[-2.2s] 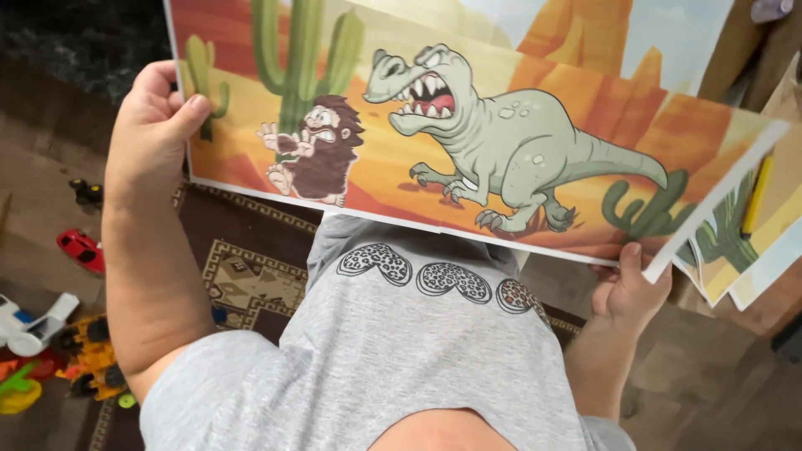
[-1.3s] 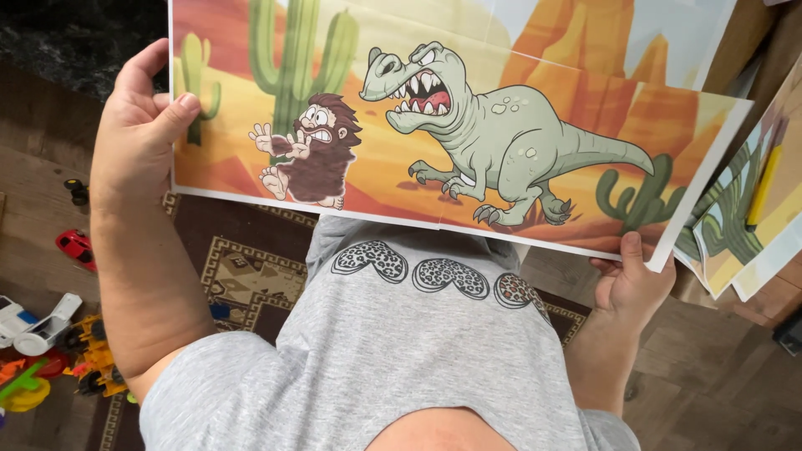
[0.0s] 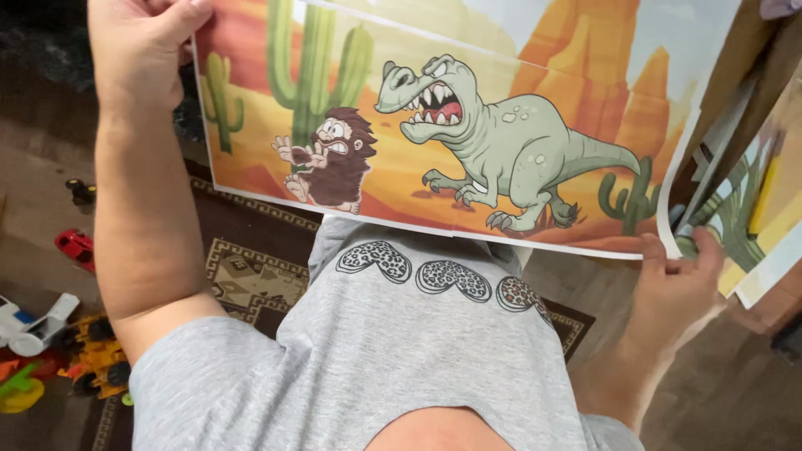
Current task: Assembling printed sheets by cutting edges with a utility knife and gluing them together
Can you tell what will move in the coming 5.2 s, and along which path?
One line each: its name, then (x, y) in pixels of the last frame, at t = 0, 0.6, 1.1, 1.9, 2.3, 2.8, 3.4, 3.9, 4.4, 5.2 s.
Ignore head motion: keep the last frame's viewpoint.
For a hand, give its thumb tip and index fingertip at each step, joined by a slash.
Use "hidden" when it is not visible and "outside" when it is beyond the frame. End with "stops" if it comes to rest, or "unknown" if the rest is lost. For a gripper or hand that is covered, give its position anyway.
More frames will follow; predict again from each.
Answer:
dinosaur and caveman poster: (451, 100) (444, 100) (439, 98) (449, 96) (454, 95) (450, 79) (460, 73) (477, 73) (480, 75) (484, 75)
left hand: outside/(181, 16) outside (222, 2)/outside (215, 1)/(220, 15) (231, 3)/(239, 19) (520, 106)/outside (560, 147)/(614, 98) stops
right hand: (651, 234)/(701, 231) (655, 229)/(682, 220) (673, 129)/(697, 138) (666, 137)/(704, 150) (661, 137)/(697, 144) (687, 137)/(705, 116) (634, 207)/(651, 133) stops

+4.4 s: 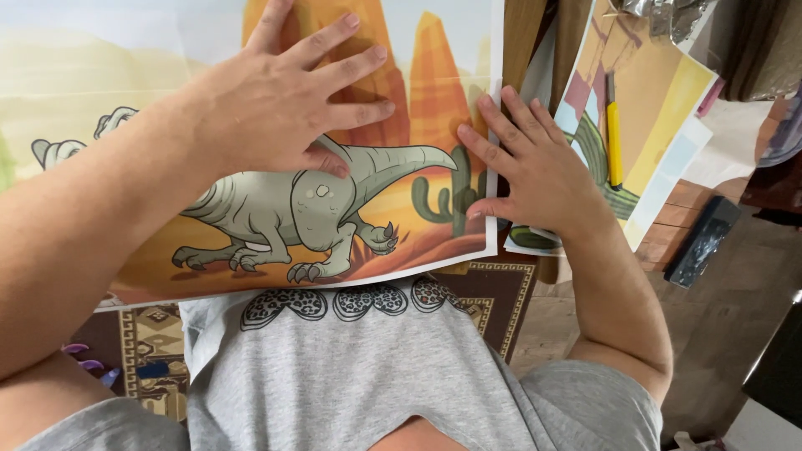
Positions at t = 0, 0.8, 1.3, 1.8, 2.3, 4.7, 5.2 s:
dinosaur and caveman poster: (213, 119) (214, 120) (212, 122) (208, 121) (205, 127) (248, 113) (195, 124)
right hand: (467, 214)/(460, 130) (467, 212)/(459, 128) (480, 157)/(494, 89) (443, 149)/(474, 80) (402, 158)/(432, 70) (450, 133)/(433, 86) (393, 154)/(392, 42)

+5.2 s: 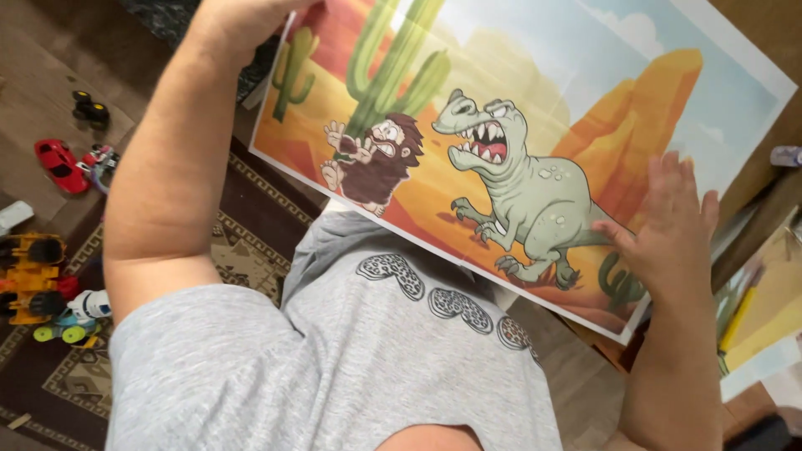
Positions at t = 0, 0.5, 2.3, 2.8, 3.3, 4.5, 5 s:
dinosaur and caveman poster: (508, 132) (466, 129) hidden (507, 154) (503, 139) (495, 120) (495, 125)
left hand: (312, 1)/outside outside (330, 17)/(330, 21) unknown
right hand: (602, 225)/(658, 159) (704, 232)/(708, 216) unknown

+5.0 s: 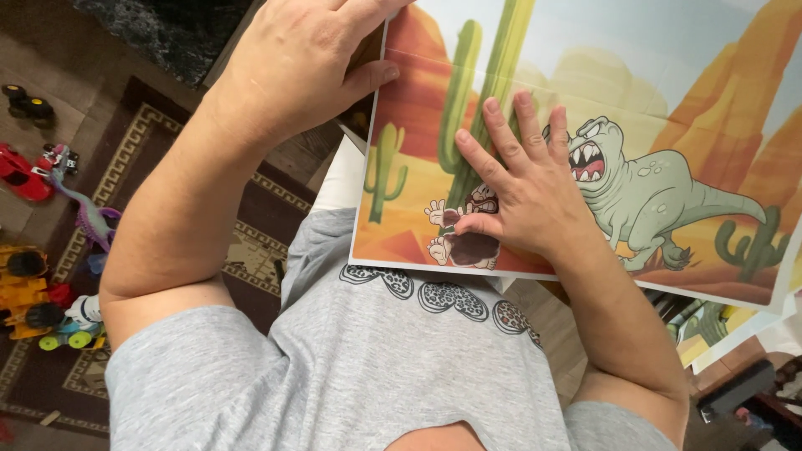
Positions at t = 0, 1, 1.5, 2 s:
left hand: (389, 70)/(403, 0) (381, 42)/(381, 17) unknown
right hand: (457, 235)/(458, 135) (444, 200)/(462, 99) (400, 161)/(419, 37) (486, 157)/(516, 150)

